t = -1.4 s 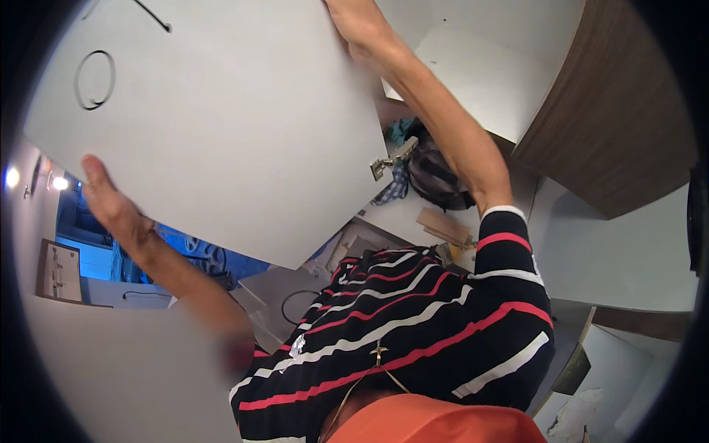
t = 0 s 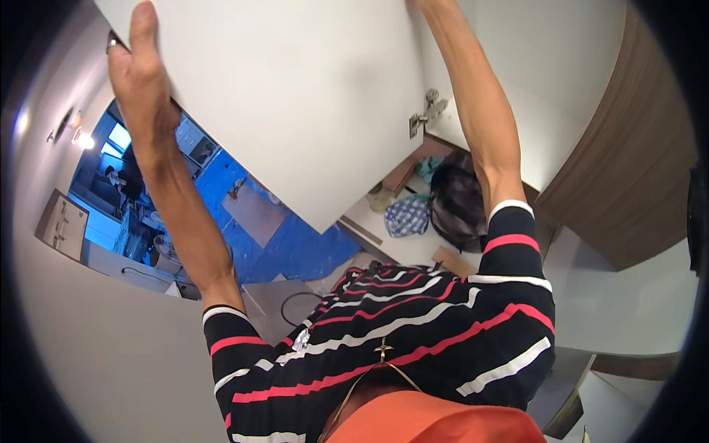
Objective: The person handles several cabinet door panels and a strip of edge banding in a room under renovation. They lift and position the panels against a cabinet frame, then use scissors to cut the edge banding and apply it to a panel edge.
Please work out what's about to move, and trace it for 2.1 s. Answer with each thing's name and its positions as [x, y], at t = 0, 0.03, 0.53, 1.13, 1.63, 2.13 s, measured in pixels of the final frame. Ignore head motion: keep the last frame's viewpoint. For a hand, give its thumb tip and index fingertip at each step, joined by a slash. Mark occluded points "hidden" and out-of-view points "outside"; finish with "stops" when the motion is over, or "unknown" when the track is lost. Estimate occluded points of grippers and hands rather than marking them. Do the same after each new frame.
wood-grain cabinet door with white back marked 10: [294, 66] [295, 69] [296, 7] [292, 11] [290, 8] [298, 5]
left hand: [150, 11]/[171, 15] [153, 12]/[173, 17] [161, 3]/outside outside outside outside

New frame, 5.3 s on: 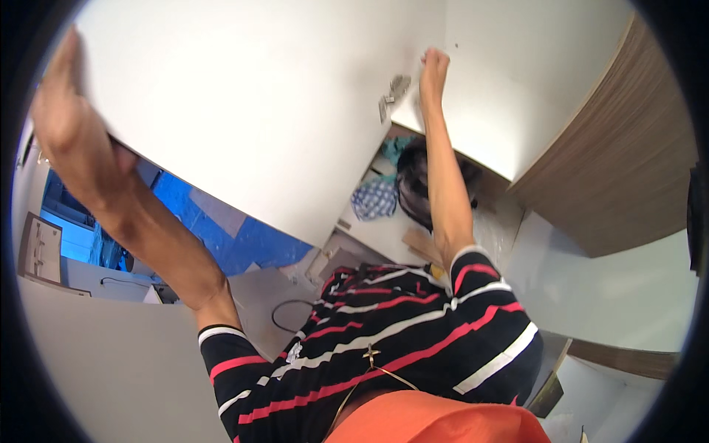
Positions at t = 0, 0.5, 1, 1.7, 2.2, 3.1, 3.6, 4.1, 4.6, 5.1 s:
right hand: [431, 52]/[427, 55] [383, 207]/[394, 144] [526, 165]/[561, 168] [551, 115]/[571, 133] [541, 198]/[549, 207] [491, 179]/[491, 184] [522, 204]/[521, 200] [533, 201]/[530, 198] [531, 203]/[526, 197] [529, 201]/[522, 202]

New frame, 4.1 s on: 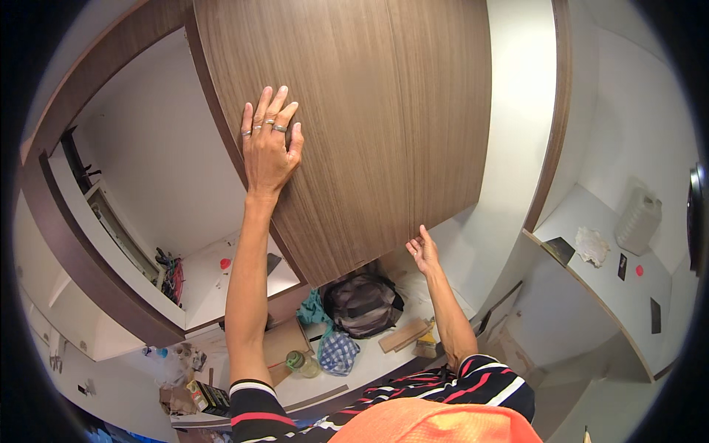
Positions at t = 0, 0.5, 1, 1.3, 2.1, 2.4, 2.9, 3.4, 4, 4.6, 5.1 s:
wood-grain cabinet door with white back marked 7 C Door: [443, 111] [443, 111] [443, 111] [455, 119] [535, 129] [539, 117] [541, 130] [535, 142] [534, 146] stops
left hand: [296, 125]/[297, 106] [297, 126]/[299, 105] [309, 129]/[310, 109] [306, 130]/[310, 108] [486, 177]/[490, 155] [543, 190]/[541, 167] [482, 75]/[477, 73] [453, 23]/[452, 29] [456, 29]/[454, 36] [461, 33]/[458, 42] [443, 141]/[439, 147]
right hand: [422, 227]/[417, 231] [423, 229]/[415, 233] [421, 229]/[418, 236] [434, 239]/[430, 246] [522, 255]/[510, 258] [576, 208]/[567, 196] [564, 135]/[572, 130] [567, 132]/[572, 127] stops

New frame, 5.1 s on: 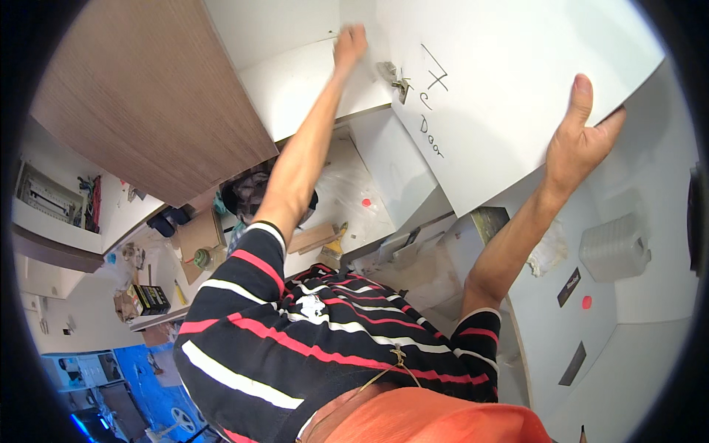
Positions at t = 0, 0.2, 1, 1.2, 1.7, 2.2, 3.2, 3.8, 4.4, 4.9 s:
wood-grain cabinet door with white back marked 7 C Door: [510, 72] [513, 63] [528, 66] [531, 80] [452, 150] [309, 101] [98, 287] [92, 375] [148, 433] [153, 436]
left hand: [366, 21]/[365, 30] [375, 56]/[380, 66] [377, 59]/[384, 65] [375, 62]/[380, 70] [364, 84]/[371, 110] [197, 172]/[227, 176] [128, 377]/[140, 366] [148, 442]/[152, 434] outside outside
right hand: [585, 77]/[596, 78] [585, 75]/[597, 80] [584, 78]/[594, 85] [595, 104]/[603, 106] [547, 222]/[565, 214] [429, 210]/[449, 186] [171, 246]/[181, 231] [120, 345]/[127, 323] [134, 408]/[128, 400] [146, 404]/[142, 396]

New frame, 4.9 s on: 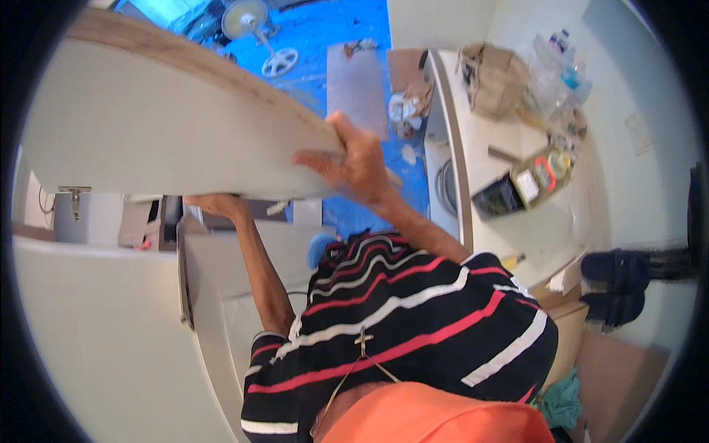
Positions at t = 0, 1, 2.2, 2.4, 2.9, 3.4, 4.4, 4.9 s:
wood-grain cabinet door with white back marked 7 C Door: [188, 127] [319, 45] [382, 92] [384, 93] [390, 100] [388, 94] [391, 102] [391, 102]
left hand: [193, 178]/[195, 171] [288, 77]/[293, 82] [264, 86]/[264, 94] [271, 88]/[270, 96] [283, 88]/[282, 96] [295, 86]/[294, 93] [310, 86]/[309, 91] [337, 132]/[341, 132]
right hand: [289, 161]/[319, 139] [331, 43]/[343, 44] [384, 95]/[391, 96] [387, 96]/[393, 97] [391, 99]/[397, 99] [389, 97]/[398, 95] [328, 119]/[333, 126] [328, 204]/[329, 207]

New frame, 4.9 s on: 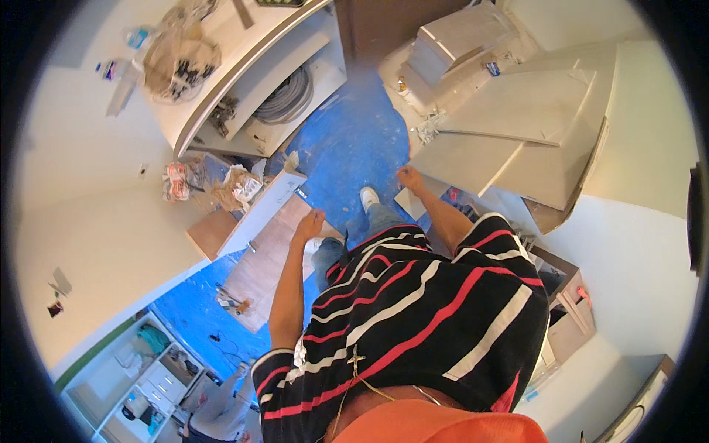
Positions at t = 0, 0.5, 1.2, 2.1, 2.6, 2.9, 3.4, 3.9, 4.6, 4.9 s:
dusty wooden step stool: [460, 44] [460, 44] [460, 44] [460, 44] [466, 46] [465, 48] [465, 49] [436, 61] [384, 108] [369, 124]
left hand: [323, 214]/[320, 214] [375, 148]/[370, 148] [420, 67]/[416, 70] [449, 27]/[442, 29] [439, 31]/[431, 37] [439, 34]/[434, 37] [444, 36]/[435, 44] [412, 41]/[400, 51] [345, 113]/[340, 127] [331, 122]/[328, 140]
right hand: [397, 172]/[398, 171] [414, 158]/[413, 158] [467, 109]/[466, 113] [499, 48]/[497, 54] [495, 39]/[488, 46] [495, 40]/[491, 46] [500, 41]/[491, 45] [481, 44]/[470, 51] [429, 65]/[421, 76] [416, 73]/[409, 86]

